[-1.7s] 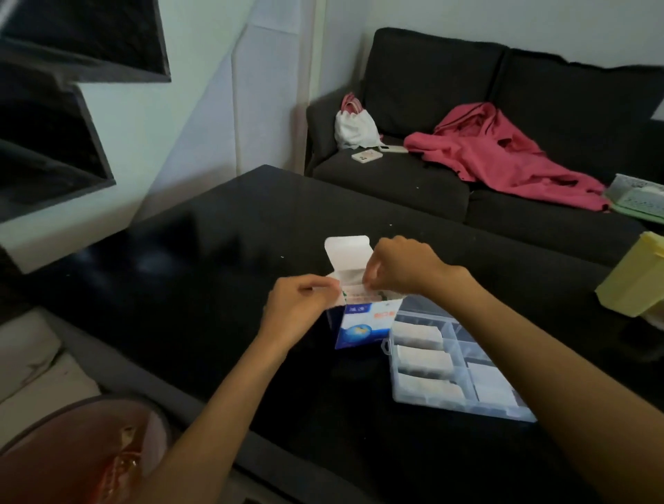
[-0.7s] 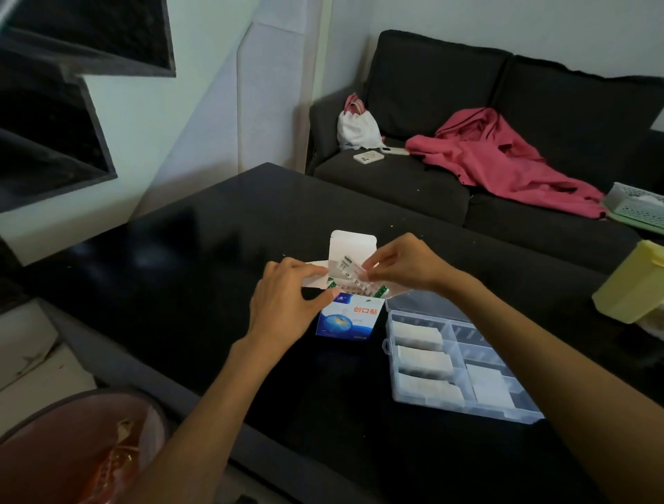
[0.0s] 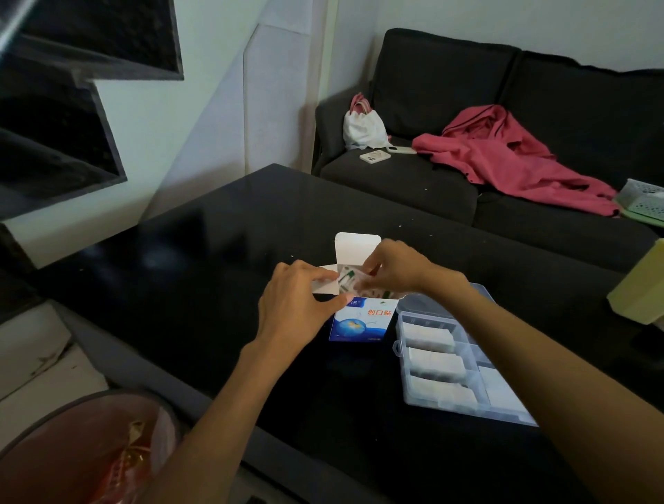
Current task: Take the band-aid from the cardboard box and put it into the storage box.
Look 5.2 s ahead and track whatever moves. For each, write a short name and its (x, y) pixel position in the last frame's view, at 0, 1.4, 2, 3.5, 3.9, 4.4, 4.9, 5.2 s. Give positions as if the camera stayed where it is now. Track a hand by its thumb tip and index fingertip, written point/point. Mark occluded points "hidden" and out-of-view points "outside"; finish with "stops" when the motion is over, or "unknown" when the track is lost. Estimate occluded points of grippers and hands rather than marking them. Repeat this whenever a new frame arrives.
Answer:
small bunch of white wrapped band-aids: (355, 280) (442, 337) (452, 381) (448, 390) (452, 391) (440, 391) stops
left hand: (348, 291)/(332, 263) (427, 340)/(435, 319) (440, 374)/(441, 358) (430, 372)/(426, 369) (430, 373)/(425, 369) (424, 369)/(424, 367) (427, 367)/(415, 361) (431, 366)/(418, 360)
right hand: (355, 283)/(359, 276) (450, 354)/(437, 333) (457, 370)/(447, 359) (459, 390)/(478, 399) (468, 388)/(487, 400) (450, 375)/(460, 370) (448, 383)/(459, 380) (450, 381)/(461, 384)

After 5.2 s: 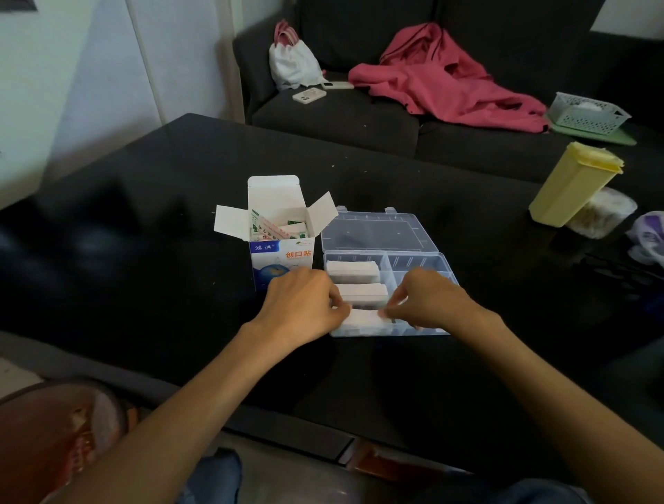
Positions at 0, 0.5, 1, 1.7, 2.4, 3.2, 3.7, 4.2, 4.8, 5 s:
small bunch of white wrapped band-aids: hidden hidden hidden hidden (263, 224) (274, 211) (281, 203) (352, 265) (360, 290) (359, 293)
left hand: (353, 296)/(344, 294) (338, 274)/(340, 273) (335, 277)/(337, 281) (339, 271)/(340, 252) (249, 231)/(242, 213) (251, 230)/(242, 212) (258, 236)/(243, 210) (344, 249)/(348, 235) (350, 281)/(356, 266) (349, 284)/(351, 274)
right hand: (376, 307)/(389, 308) (381, 275)/(390, 266) (374, 279)/(385, 270) (375, 261)/(385, 256) (267, 230)/(275, 217) (280, 240)/(279, 232) (278, 207)/(279, 198) (352, 267)/(342, 261) (374, 283)/(367, 277) (369, 287)/(367, 282)

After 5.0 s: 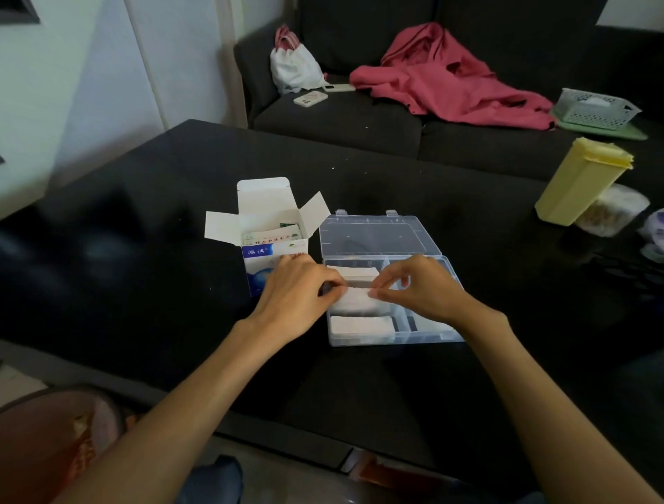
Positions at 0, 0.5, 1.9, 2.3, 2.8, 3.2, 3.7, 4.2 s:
blue and white cardboard band-aid box: (273, 250) (273, 250) (277, 246) (275, 242) (275, 243) (268, 235) (261, 229) (256, 223)
thick stack of white wrapped band-aids: hidden hidden (275, 226) (270, 233) (268, 229) (258, 211) (256, 193) (301, 178)
left hand: (348, 288)/(350, 278) (342, 286)/(351, 276) (269, 250)/(258, 238) (261, 231)/(260, 225) (261, 239)/(254, 221) (255, 233)/(244, 215) (245, 220)/(231, 205) (268, 170)/(299, 203)
right hand: (368, 291)/(366, 285) (377, 280)/(377, 275) (290, 219)/(284, 211) (272, 224)/(276, 214) (272, 220)/(277, 211) (269, 210)/(271, 207) (259, 192)/(264, 187) (314, 187)/(306, 184)

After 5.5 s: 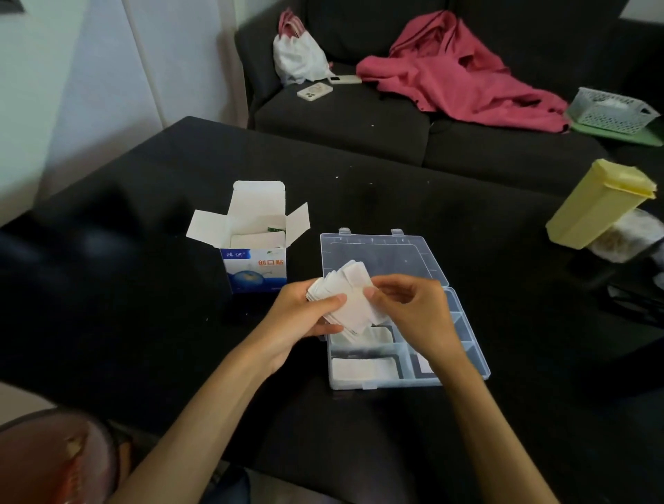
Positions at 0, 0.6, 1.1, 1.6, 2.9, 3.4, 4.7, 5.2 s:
thick stack of white wrapped band-aids: (347, 297) (302, 271) (303, 271) (304, 277) (325, 286) (290, 281) (327, 303) (343, 298)
left hand: (346, 294)/(351, 281) (296, 260)/(297, 241) (295, 259)/(293, 243) (296, 264)/(297, 248) (326, 284)/(325, 273) (298, 270)/(297, 253) (342, 295)/(338, 279) (344, 295)/(350, 279)
right hand: (368, 286)/(367, 277) (364, 288)/(354, 283) (352, 301)/(349, 298) (348, 296)/(356, 291) (348, 282)/(349, 263) (363, 292)/(354, 284) (349, 301)/(340, 288) (358, 301)/(358, 285)

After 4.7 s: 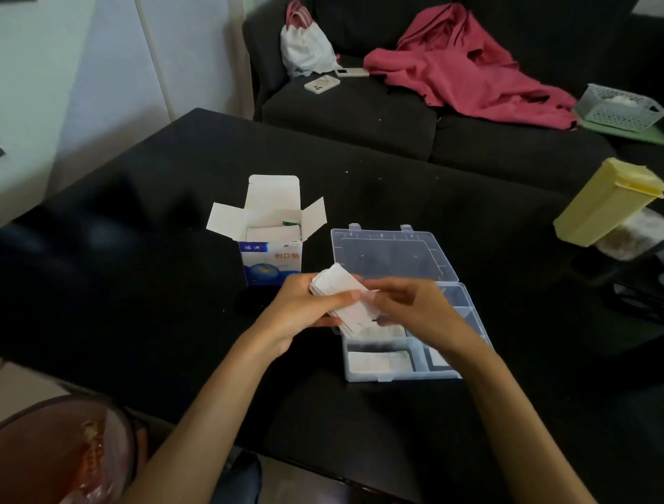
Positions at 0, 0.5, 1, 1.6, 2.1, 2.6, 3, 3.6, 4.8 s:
thick stack of white wrapped band-aids: (344, 296) (359, 292) (366, 298) (381, 313) (373, 324) (372, 330) stops
left hand: (358, 288)/(355, 273) (360, 289)/(366, 273) (362, 288)/(368, 283) (372, 323)/(370, 293) (362, 321)/(359, 297) (367, 324)/(369, 304) (361, 319)/(368, 312) (355, 298)/(362, 282) (351, 299)/(359, 283)
right hand: (366, 294)/(356, 281) (374, 295)/(373, 279) (382, 291)/(379, 276) (394, 310)/(386, 294) (388, 315)/(379, 305) (381, 323)/(376, 313) (397, 312)/(396, 304) (414, 285)/(407, 278) (385, 286)/(383, 285)

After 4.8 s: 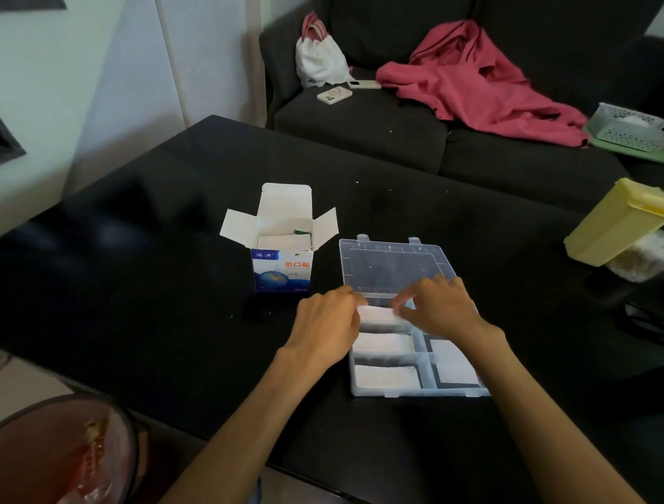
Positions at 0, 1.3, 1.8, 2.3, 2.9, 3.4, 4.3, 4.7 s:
blue and white cardboard band-aid box: (282, 257) (282, 257) (298, 269) stops
bunch of white and green printed band-aids: hidden hidden (300, 254) (300, 263) (315, 223) (401, 278) (381, 313) (384, 311)
left hand: (359, 310)/(367, 294) (255, 221)/(237, 193) (277, 258)/(249, 241) (279, 267)/(264, 246) (264, 252)/(260, 238) (365, 254)/(357, 267) (374, 295)/(376, 284) (386, 303)/(387, 293)
right hand: (392, 299)/(391, 297) (332, 216)/(325, 201) (314, 248)/(311, 242) (296, 264)/(297, 245) (316, 228)/(317, 214) (403, 287)/(392, 285) (402, 314)/(394, 311) (400, 309)/(394, 303)

